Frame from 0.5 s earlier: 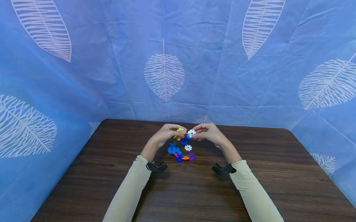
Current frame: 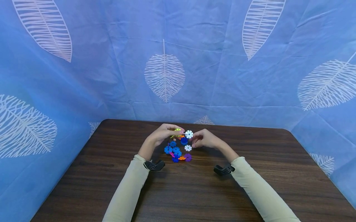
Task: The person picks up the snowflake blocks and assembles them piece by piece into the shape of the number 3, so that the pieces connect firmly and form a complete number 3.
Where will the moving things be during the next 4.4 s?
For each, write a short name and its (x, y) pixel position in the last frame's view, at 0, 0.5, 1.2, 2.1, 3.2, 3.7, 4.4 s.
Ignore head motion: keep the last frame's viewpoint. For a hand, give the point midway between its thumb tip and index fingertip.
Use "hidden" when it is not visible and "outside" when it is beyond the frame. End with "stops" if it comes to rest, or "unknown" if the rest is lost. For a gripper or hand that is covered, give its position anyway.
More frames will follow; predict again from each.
white snowflake block: (188, 148) (188, 148) (192, 148) (194, 138) (194, 132) stops
right hand: (195, 144) (193, 148) (196, 148) (197, 136) (198, 131) stops

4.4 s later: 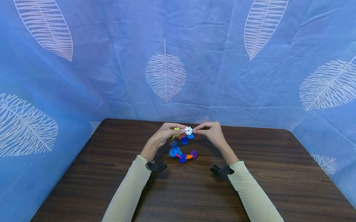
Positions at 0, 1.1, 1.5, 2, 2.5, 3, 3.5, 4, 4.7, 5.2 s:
white snowflake block: (189, 131) (185, 132) (183, 132) stops
white snowflake block: (194, 130) (190, 132) (188, 133) stops
dark blue snowflake block: (185, 141) (185, 141) (185, 141) (185, 141) (185, 141) (189, 136) (192, 130) stops
right hand: (198, 130) (194, 132) (195, 136) (190, 139) (190, 142) (194, 134) (197, 128) stops

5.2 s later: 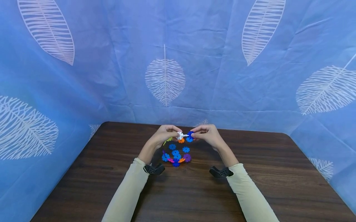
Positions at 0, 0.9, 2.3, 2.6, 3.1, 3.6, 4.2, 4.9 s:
multicolored snowflake block chain: (168, 140) (168, 140) (169, 136) (173, 132) (171, 131) (173, 130) (175, 132) (176, 134)
white snowflake block: (180, 136) (181, 136) (182, 136) (183, 134) (180, 134) (181, 137) (179, 142) (179, 145)
white snowflake block: (186, 135) (186, 136) (187, 139) (188, 138) (186, 138) (185, 142) (180, 148) (179, 151)
dark blue snowflake block: (190, 134) (190, 135) (191, 140) (192, 140) (190, 140) (188, 147) (182, 153) (178, 156)
left hand: (185, 133) (186, 134) (182, 125) (178, 128) (182, 135) (183, 136) (181, 141) (182, 143)
right hand: (195, 133) (196, 133) (196, 138) (197, 138) (194, 138) (192, 144) (195, 142) (189, 150)

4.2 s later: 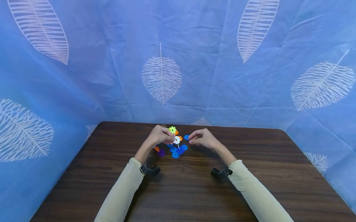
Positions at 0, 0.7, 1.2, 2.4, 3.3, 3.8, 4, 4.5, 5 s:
light blue snowflake block: (184, 148) (183, 147) (186, 146) (181, 139) (182, 140) (182, 139) (182, 139) (182, 139) (179, 138)
right hand: (193, 140) (188, 147) (190, 145) (185, 138) stops

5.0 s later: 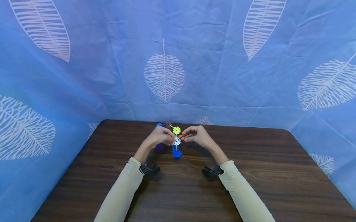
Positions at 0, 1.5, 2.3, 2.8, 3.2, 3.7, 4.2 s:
light blue snowflake block: hidden (182, 155) (189, 140) (188, 134) stops
right hand: (187, 138) (185, 155) (191, 137) (193, 131) (193, 131) (192, 132) (192, 134)

